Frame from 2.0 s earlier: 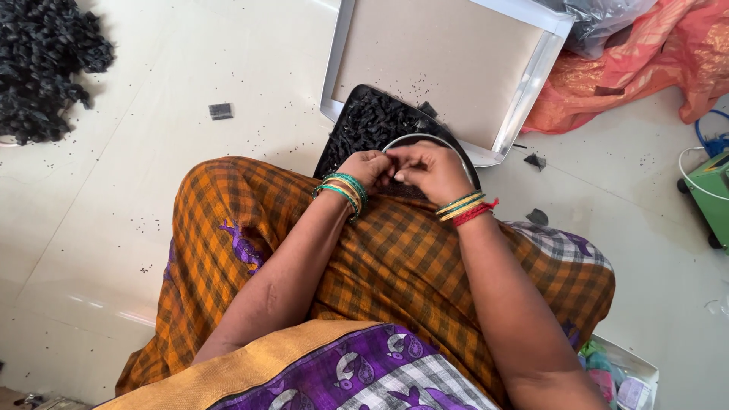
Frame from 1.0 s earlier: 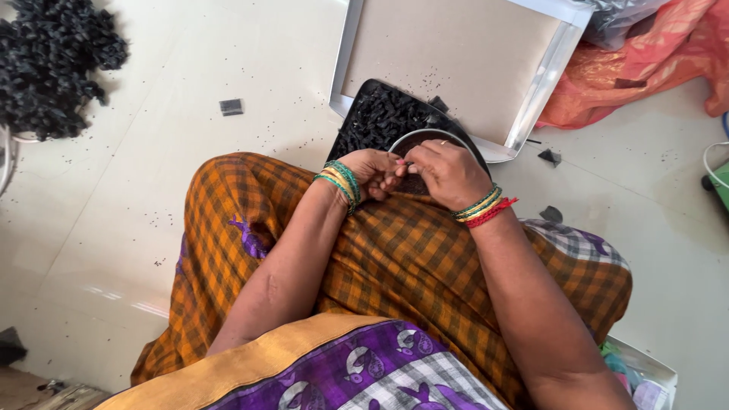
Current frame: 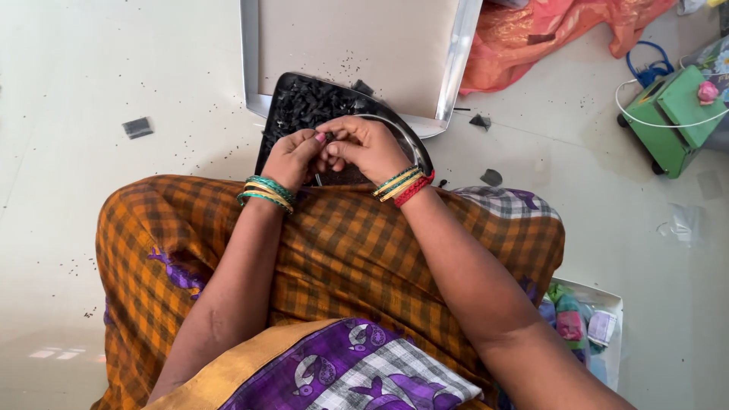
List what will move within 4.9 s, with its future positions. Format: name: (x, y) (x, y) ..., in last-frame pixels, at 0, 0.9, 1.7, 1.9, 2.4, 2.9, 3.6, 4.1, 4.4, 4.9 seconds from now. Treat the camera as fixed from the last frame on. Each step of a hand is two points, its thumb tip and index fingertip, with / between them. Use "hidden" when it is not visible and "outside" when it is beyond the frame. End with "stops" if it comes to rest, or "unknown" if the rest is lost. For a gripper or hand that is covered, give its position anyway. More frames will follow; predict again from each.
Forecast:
small black mesh pouch: hidden hidden (386, 102) (345, 152) (339, 150) (337, 147) (335, 152) stops
left hand: (321, 135)/(327, 148) (311, 133)/(306, 123) (326, 138)/(324, 137) (335, 142)/(333, 132) (332, 147)/(326, 140) (323, 146)/(324, 141) (324, 149)/(324, 146) (324, 147)/(324, 143) (327, 154)/(329, 149) (328, 153)/(332, 149)
right hand: (331, 144)/(321, 133) (359, 102)/(365, 102) (394, 101)/(396, 96) (347, 141)/(348, 137) (344, 141)/(346, 139) (351, 184)/(357, 174) (329, 148)/(332, 142) (360, 170)/(344, 117) (341, 164)/(328, 143) (343, 149)/(341, 145)

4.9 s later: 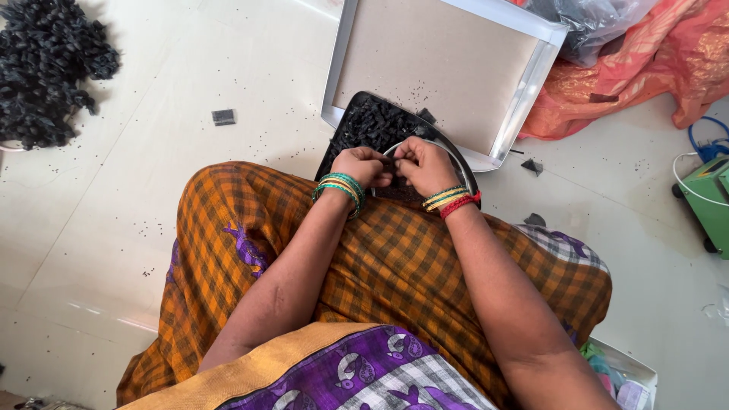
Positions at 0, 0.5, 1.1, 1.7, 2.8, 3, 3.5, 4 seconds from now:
left hand: (382, 165)/(386, 161) (389, 158)/(387, 152) (384, 154)/(382, 151) (390, 178)/(391, 168) (383, 156)/(387, 155) (384, 155)/(388, 155) (391, 155)/(395, 158) (391, 158)/(392, 165)
right hand: (399, 163)/(397, 159) (400, 153)/(393, 150) (393, 159)/(391, 149) (396, 179)/(397, 174) (393, 151)/(395, 149) (393, 157)/(397, 155) (399, 165)/(403, 162) (415, 158)/(411, 149)

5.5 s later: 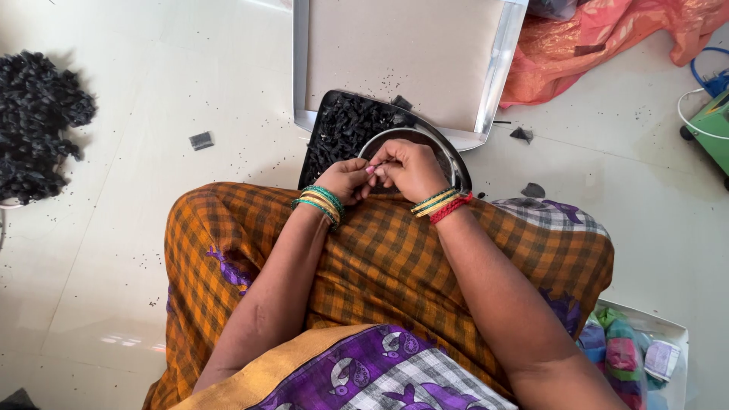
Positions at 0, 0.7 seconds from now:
right hand: (380, 167)/(375, 166) (378, 147)/(383, 155)

